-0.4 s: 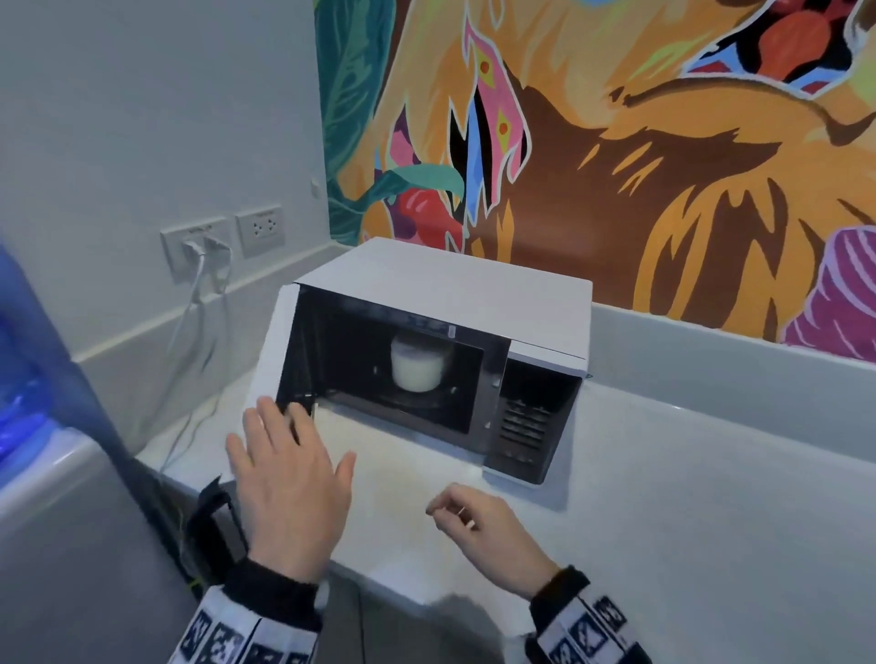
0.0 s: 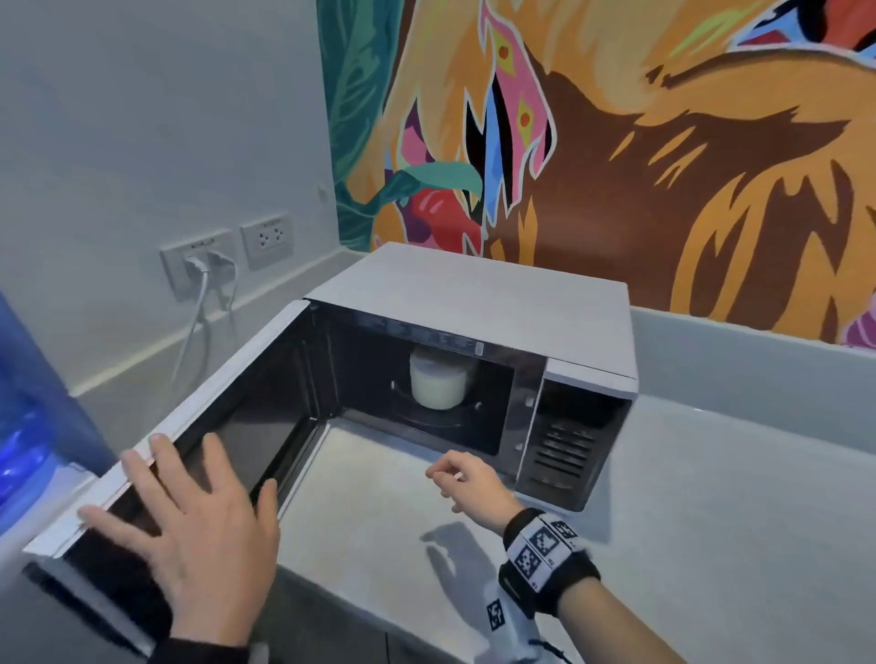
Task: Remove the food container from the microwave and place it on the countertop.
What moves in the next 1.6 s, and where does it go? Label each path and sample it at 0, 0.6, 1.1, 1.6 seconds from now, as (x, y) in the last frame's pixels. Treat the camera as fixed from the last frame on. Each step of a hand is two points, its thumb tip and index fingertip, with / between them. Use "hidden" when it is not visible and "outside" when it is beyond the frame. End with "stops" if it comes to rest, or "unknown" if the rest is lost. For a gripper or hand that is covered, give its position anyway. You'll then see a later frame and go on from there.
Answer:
microwave door: (205, 452) (265, 375) stops
round translucent food container: (441, 378) (439, 383) (428, 382) (544, 574)
left hand: (266, 490)/(217, 457) (416, 376)/(411, 381) (414, 366)/(410, 376) (536, 592)/(514, 565)
right hand: (435, 473)/(428, 479) (454, 391)/(462, 391) (446, 380)/(438, 376) (577, 599)/(570, 577)

